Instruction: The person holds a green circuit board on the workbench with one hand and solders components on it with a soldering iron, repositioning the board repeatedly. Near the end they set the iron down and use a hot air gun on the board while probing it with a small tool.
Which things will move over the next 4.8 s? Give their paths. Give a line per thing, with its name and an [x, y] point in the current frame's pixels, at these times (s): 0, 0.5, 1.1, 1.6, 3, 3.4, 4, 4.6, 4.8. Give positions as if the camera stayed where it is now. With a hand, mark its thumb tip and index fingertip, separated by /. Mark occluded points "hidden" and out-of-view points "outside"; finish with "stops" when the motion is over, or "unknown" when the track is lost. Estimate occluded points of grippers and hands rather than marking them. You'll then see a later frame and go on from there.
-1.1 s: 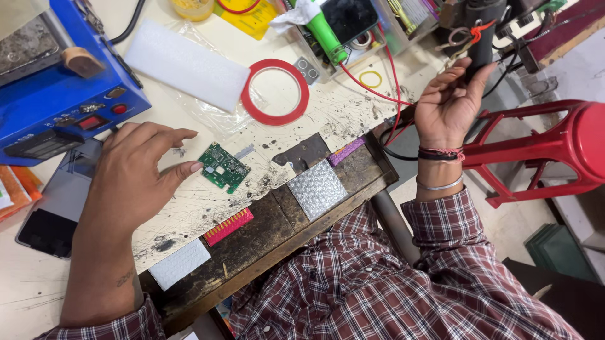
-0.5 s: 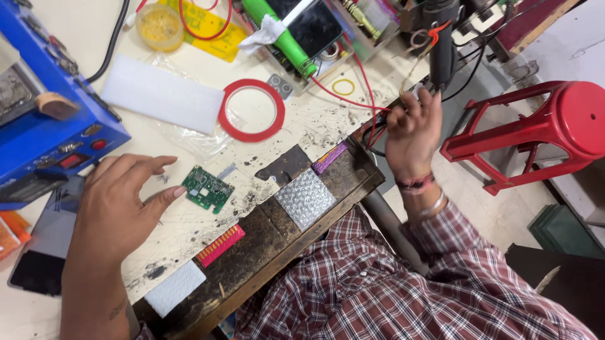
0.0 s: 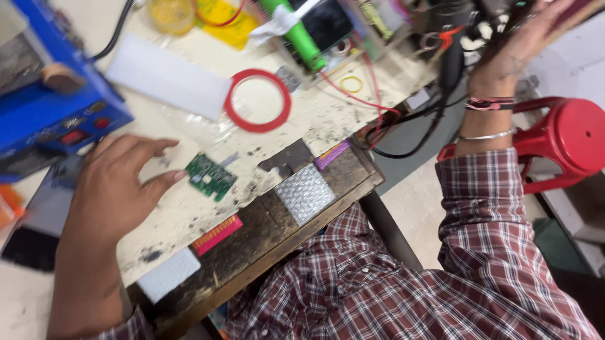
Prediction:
black hot air gun: [452, 33] [453, 33] [454, 34] [461, 19] [464, 8] [516, 10] [365, 81] [340, 119] [337, 123]
metal tweezers: hidden hidden [116, 155] [125, 156] [147, 190] [142, 179] [170, 172] [207, 184] [208, 192]
left hand: [184, 177]/[175, 143] [186, 152]/[178, 136] [143, 173]/[113, 147] [129, 183]/[116, 167] [160, 190]/[154, 184] [152, 181]/[147, 172] [184, 174]/[160, 162] [230, 181]/[206, 175] [233, 187]/[206, 184]
right hand: outside [514, 53]/[483, 53] [479, 70]/[445, 68] [493, 41]/[457, 38] [485, 44]/[466, 38] [524, 71]/[499, 61] [448, 75]/[412, 52] [408, 106]/[372, 91] [390, 107]/[364, 98]

